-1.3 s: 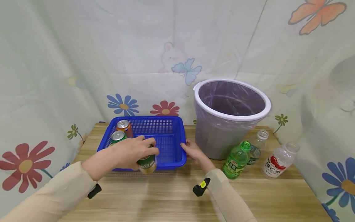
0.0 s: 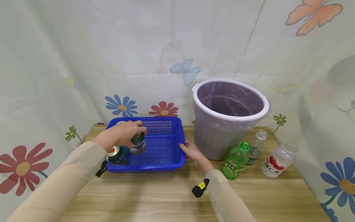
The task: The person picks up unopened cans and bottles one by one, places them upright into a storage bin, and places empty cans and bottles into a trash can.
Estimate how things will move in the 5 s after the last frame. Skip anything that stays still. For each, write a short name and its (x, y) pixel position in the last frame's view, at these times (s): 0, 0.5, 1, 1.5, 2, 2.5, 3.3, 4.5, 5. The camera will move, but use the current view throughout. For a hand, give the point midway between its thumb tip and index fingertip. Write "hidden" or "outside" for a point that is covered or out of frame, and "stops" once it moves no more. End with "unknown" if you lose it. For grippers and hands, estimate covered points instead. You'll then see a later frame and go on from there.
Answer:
dark green and silver can with gold top: (138, 141) (138, 139) (138, 139) (138, 142) (139, 143) (139, 142) (137, 141) (138, 136) (138, 134)
left hand: (144, 141) (145, 139) (145, 139) (146, 140) (147, 141) (146, 140) (146, 138) (146, 131) (146, 128)

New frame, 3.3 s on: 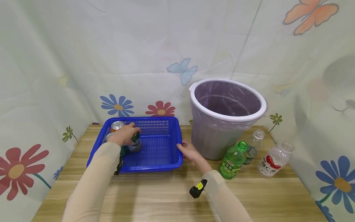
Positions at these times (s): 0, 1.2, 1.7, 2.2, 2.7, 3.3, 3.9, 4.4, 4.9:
dark green and silver can with gold top: (134, 141) (135, 136) (135, 134) stops
left hand: (143, 138) (143, 131) (143, 128) (143, 128) (143, 129) (143, 129) (146, 131) (157, 135) (169, 133)
right hand: (180, 143) (180, 144) (180, 144) (180, 144) (180, 143) (180, 144) (185, 145) (186, 150) (188, 156)

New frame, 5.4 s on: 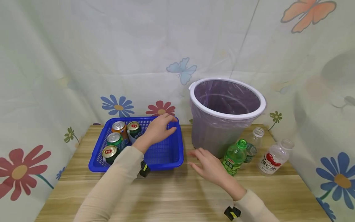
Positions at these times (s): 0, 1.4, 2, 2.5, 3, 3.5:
left hand: (179, 125) (186, 100) (192, 94) (195, 94) stops
right hand: (192, 157) (225, 148) (245, 146) (252, 148) (254, 153) (254, 154)

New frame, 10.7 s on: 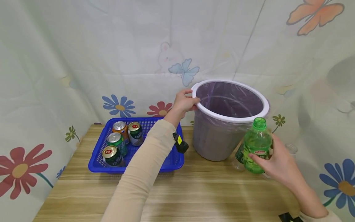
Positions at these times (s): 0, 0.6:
green plastic bottle: (257, 147) (259, 140)
right hand: (255, 143) (257, 136)

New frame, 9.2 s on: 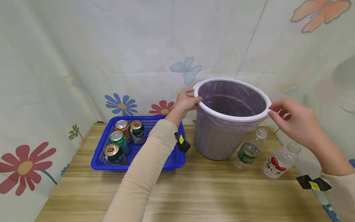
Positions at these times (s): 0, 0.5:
right hand: (270, 113) (277, 122)

